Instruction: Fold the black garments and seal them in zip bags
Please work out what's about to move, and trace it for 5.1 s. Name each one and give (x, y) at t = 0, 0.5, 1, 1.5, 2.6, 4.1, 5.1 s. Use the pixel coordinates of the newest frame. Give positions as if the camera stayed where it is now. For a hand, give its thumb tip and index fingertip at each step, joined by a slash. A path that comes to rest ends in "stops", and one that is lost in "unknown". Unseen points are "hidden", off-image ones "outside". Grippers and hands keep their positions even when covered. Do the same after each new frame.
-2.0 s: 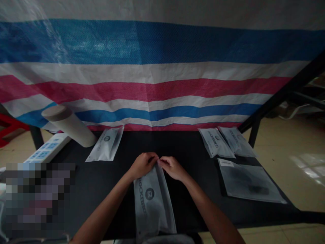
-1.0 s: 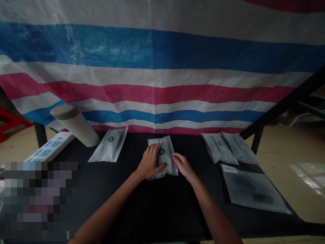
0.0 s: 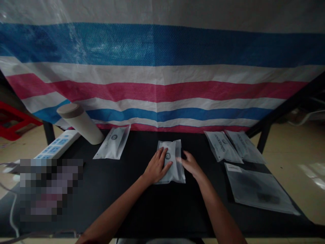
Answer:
frosted Rockbros zip bag: (170, 162) (172, 164) (168, 173) stops
black garment: (180, 160) (190, 156) (174, 156) (173, 157) (170, 150) (166, 150) (164, 153)
left hand: (171, 164)/(168, 149) (169, 160)/(168, 149) (158, 155)/(157, 154) (161, 156)/(156, 141) (146, 144)/(151, 145) (160, 161)/(162, 155) (165, 173)/(162, 148)
right hand: (176, 157)/(176, 152) (195, 146)/(189, 146) (189, 149)/(186, 148) (186, 156)/(184, 152) (189, 150)/(189, 149) (196, 146)/(194, 144) (181, 162)/(184, 149)

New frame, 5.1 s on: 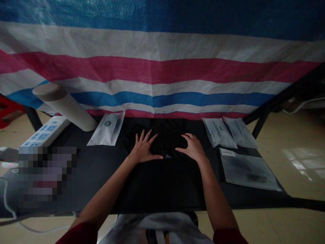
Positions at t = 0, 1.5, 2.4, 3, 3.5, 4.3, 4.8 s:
black garment: (160, 139) (164, 140) (163, 141) (161, 141) (172, 140) (168, 141) (168, 136)
left hand: (161, 158)/(158, 135) (144, 138)/(139, 127) (134, 149)/(128, 135) (135, 150)/(127, 138) (183, 155)/(174, 139) (146, 159)/(152, 152) (150, 135)/(147, 135)
right hand: (177, 148)/(180, 136) (187, 135)/(188, 132) (187, 139)/(187, 136) (185, 139)/(186, 136) (186, 139)/(186, 136) (189, 168)/(186, 158) (186, 135)/(187, 132)

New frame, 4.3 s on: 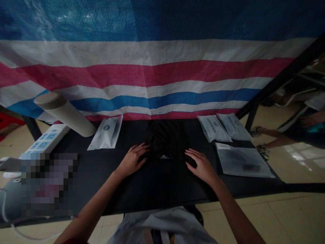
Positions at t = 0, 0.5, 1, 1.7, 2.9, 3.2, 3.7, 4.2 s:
frosted Rockbros zip bag: (164, 157) (164, 157) (164, 157) (164, 157) (164, 157) (164, 157) (159, 158) (157, 160)
black garment: (166, 140) (166, 135) (165, 137) (164, 138) (165, 143) (166, 145) (166, 148) (168, 152)
left hand: (146, 159)/(151, 152) (148, 136)/(145, 136) (149, 139)/(148, 135) (148, 137)/(147, 130) (147, 142)/(148, 141) (149, 154)/(151, 146) (151, 140)/(152, 141) (156, 138)/(150, 136)
right hand: (188, 164)/(184, 155) (183, 133)/(184, 131) (180, 137)/(182, 134) (180, 134)/(180, 128) (185, 140)/(183, 141) (189, 143)/(184, 145) (185, 164)/(180, 165) (180, 147)/(183, 139)

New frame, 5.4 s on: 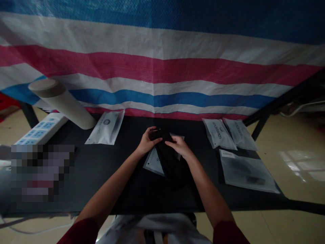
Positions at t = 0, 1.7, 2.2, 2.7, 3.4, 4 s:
frosted Rockbros zip bag: (155, 161) (155, 161) (155, 161) (155, 161) (167, 131) (160, 131)
black garment: (168, 156) (168, 141) (164, 137) (175, 133) (171, 147) (173, 141)
right hand: (165, 142)/(164, 141) (173, 138)/(175, 131) (175, 139)/(172, 130) (179, 135)/(177, 132) (174, 148)/(171, 143) (170, 139)/(169, 138)

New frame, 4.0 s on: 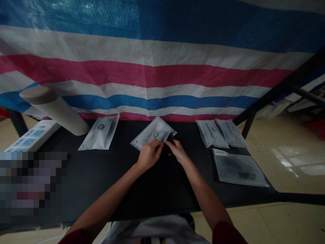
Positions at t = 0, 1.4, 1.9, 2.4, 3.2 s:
frosted Rockbros zip bag: (154, 134) (153, 137) (152, 136) (158, 152) (124, 131)
left hand: (162, 146)/(164, 147) (163, 156)/(165, 156) (162, 151)/(165, 151) (172, 172)/(174, 175) (143, 154)/(141, 141)
right hand: (165, 141)/(164, 140) (170, 147)/(162, 142) (164, 148)/(165, 145) (170, 141)/(174, 140) (176, 147)/(176, 143)

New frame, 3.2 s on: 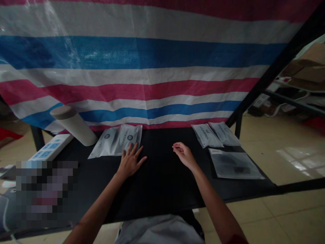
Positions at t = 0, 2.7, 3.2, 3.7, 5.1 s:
frosted zip bag with white label: (234, 165) (234, 165) (234, 165) (234, 165) (154, 155)

